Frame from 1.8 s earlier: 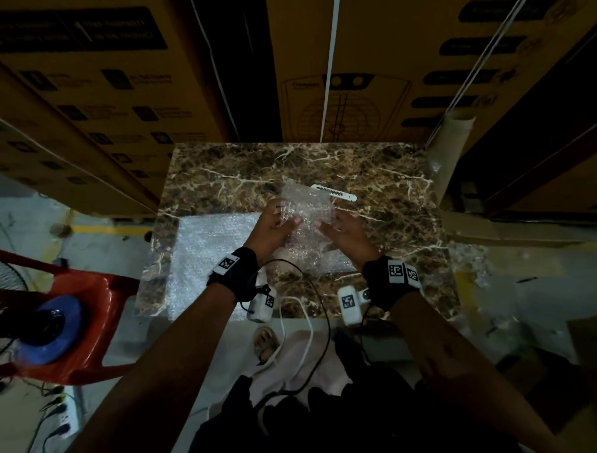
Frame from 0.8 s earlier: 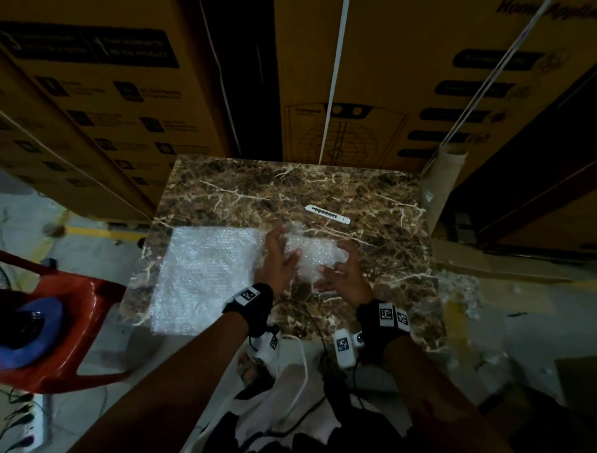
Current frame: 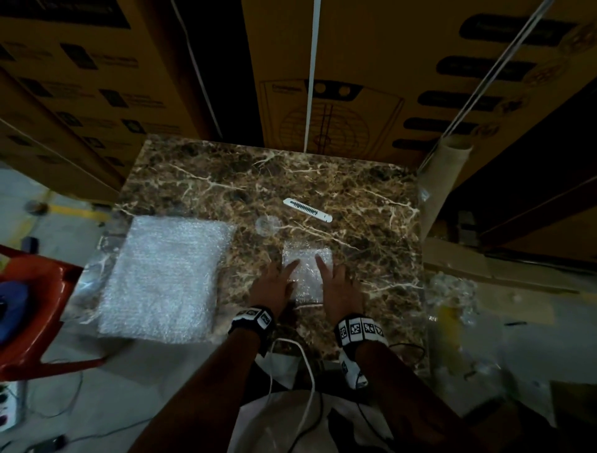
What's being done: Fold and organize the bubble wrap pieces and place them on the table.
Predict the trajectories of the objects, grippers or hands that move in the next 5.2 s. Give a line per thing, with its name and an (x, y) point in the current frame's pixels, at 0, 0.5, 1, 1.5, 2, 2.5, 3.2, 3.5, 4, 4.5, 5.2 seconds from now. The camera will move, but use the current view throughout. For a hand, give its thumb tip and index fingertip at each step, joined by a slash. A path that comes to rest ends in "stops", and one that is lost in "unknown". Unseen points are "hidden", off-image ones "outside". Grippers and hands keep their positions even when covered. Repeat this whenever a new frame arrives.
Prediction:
clear bubble wrap sheet: (166, 277) (166, 277) (166, 277) (166, 277) (171, 260) (159, 261) (161, 273) (166, 281) (166, 283) (161, 291) (164, 288)
left hand: (293, 281)/(297, 257) (220, 259)/(213, 243) (136, 272)/(127, 256) (154, 247)/(148, 250) (158, 243)/(150, 247) (164, 252)/(153, 256) (164, 275)/(174, 254) (159, 282)/(169, 275) (151, 264)/(157, 260) (136, 270)/(123, 266) (129, 279)/(129, 271)
right hand: (331, 287)/(322, 256) (298, 262)/(312, 243) (196, 272)/(214, 252) (211, 269)/(232, 243) (179, 297)/(192, 267) (196, 270)/(211, 238) (181, 266)/(189, 258) (202, 285)/(181, 254) (199, 277)/(211, 266) (217, 302)/(206, 294) (164, 335)/(195, 315)

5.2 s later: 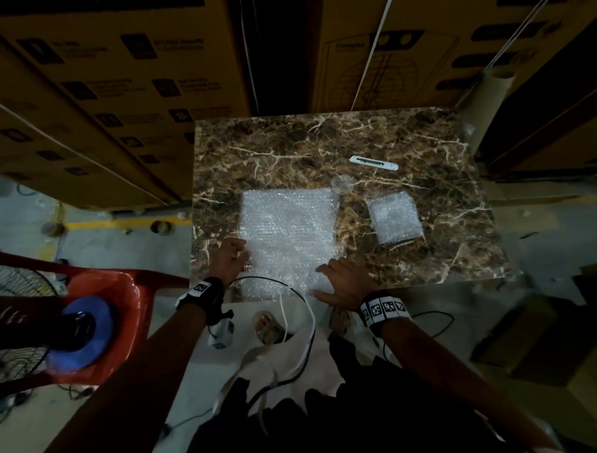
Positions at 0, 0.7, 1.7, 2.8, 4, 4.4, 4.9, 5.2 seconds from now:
clear bubble wrap sheet: (287, 254) (291, 271) (331, 238) (404, 216) (398, 220) stops
left hand: (247, 255)/(246, 248) (259, 256)/(253, 255) (287, 209)/(283, 216) (397, 223)/(388, 202) (264, 230)/(240, 218) (257, 226)/(243, 221) (256, 226)/(235, 207) (269, 224)/(283, 205)
right hand: (311, 289)/(319, 271) (329, 257)/(333, 251) (377, 228)/(381, 237) (401, 226)/(397, 203) (333, 238)/(331, 210) (307, 246)/(307, 219) (320, 223)/(327, 206) (317, 218)/(334, 205)

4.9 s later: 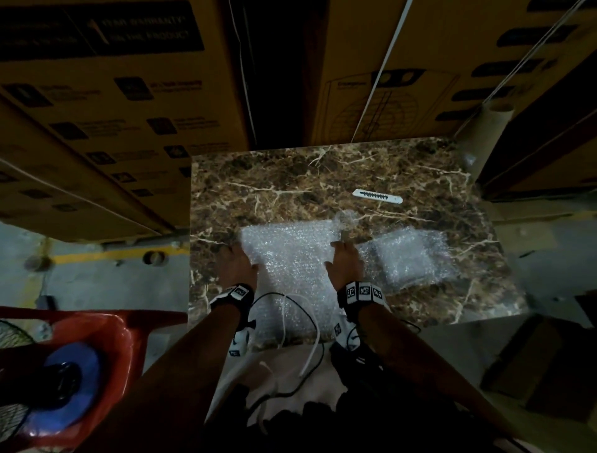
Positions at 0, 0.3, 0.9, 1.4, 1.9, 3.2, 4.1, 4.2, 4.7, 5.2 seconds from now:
clear bubble wrap sheet: (292, 278) (292, 278) (292, 278) (295, 271) (295, 275) (298, 278) (307, 291) (307, 293) (303, 297) (305, 299)
left hand: (258, 268)/(236, 248) (272, 266)/(286, 246) (295, 273)/(306, 250) (291, 273)/(306, 249) (295, 274)/(297, 242) (259, 251)/(255, 248) (279, 332)/(275, 326) (280, 335)/(275, 328) (296, 313)/(296, 287) (291, 300)/(281, 279)
right hand: (326, 264)/(333, 245) (323, 258)/(340, 243) (326, 257)/(344, 244) (323, 266)/(328, 249) (314, 244)/(314, 244) (332, 254)/(335, 252) (367, 294)/(357, 302) (367, 296)/(358, 304) (328, 311)/(315, 291) (339, 288)/(336, 270)

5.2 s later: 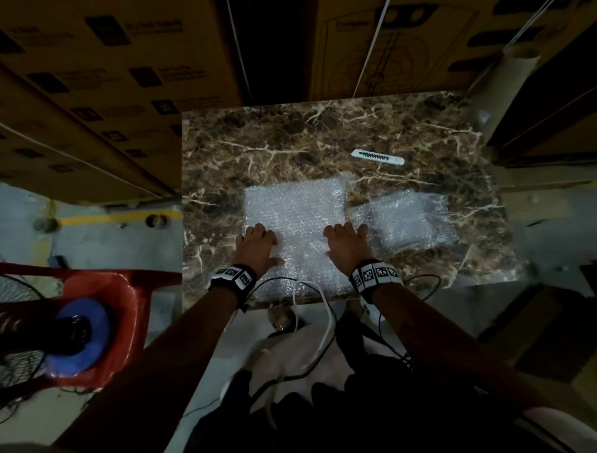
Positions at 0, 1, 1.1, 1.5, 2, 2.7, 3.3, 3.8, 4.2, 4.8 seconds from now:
clear bubble wrap sheet: (298, 262) (320, 252) (343, 241) (397, 222) (398, 221) (407, 221) stops
left hand: (283, 262)/(273, 241) (288, 236)/(279, 239) (307, 226)/(298, 228) (364, 216)/(354, 221) (402, 233)/(393, 203) (320, 232)/(301, 205) (259, 216)/(245, 209) (256, 216)/(246, 197) (261, 214)/(248, 199) (277, 220)/(294, 198)
right hand: (332, 251)/(330, 233) (365, 235)/(365, 233) (384, 221)/(388, 219) (437, 202)/(444, 196) (402, 233)/(398, 206) (377, 227)/(374, 201) (316, 227)/(323, 201) (321, 213)/(336, 196) (326, 208)/(338, 200) (322, 210)/(336, 203)

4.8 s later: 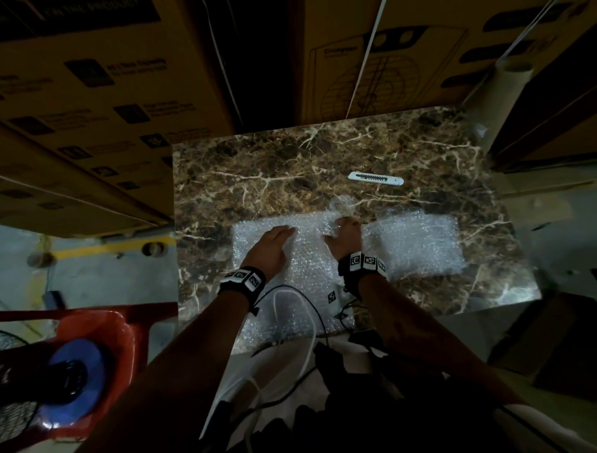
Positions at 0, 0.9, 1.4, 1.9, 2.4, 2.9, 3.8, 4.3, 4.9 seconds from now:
left hand: (275, 252)/(292, 228) (319, 231)/(319, 218) (330, 225)/(315, 222) (311, 224)/(307, 222) (313, 230)/(308, 231) (310, 234)/(308, 219) (311, 235)/(305, 230) (320, 239)/(304, 226) (315, 237)/(306, 240)
right hand: (321, 237)/(336, 229) (325, 226)/(329, 229) (327, 228)/(321, 232) (332, 224)/(327, 235) (304, 254)/(306, 218) (315, 228)/(311, 231) (317, 235)/(319, 235) (316, 224)/(315, 233) (316, 230)/(313, 236)

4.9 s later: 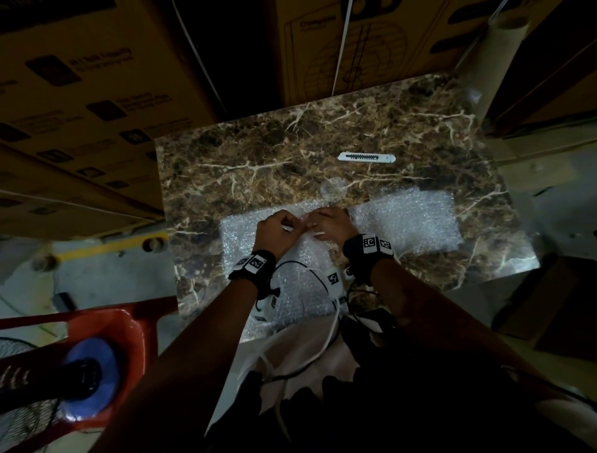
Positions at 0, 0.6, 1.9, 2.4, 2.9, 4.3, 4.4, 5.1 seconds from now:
clear bubble wrap sheet: (288, 268) (287, 267) (289, 265) (290, 265) (291, 267) (284, 277) (284, 279) (288, 274)
left hand: (307, 224)/(297, 228) (302, 220)/(294, 227) (293, 226)/(296, 231) (303, 233)/(297, 214) (300, 224)/(292, 223) (300, 265)/(298, 252) (293, 270)/(301, 259) (263, 249)/(245, 259)
right hand: (307, 217)/(305, 223) (302, 216)/(305, 223) (302, 227)/(304, 234) (304, 231)/(312, 233) (302, 224)/(303, 222) (268, 245)/(283, 228) (282, 244)/(286, 232) (300, 266)/(266, 255)

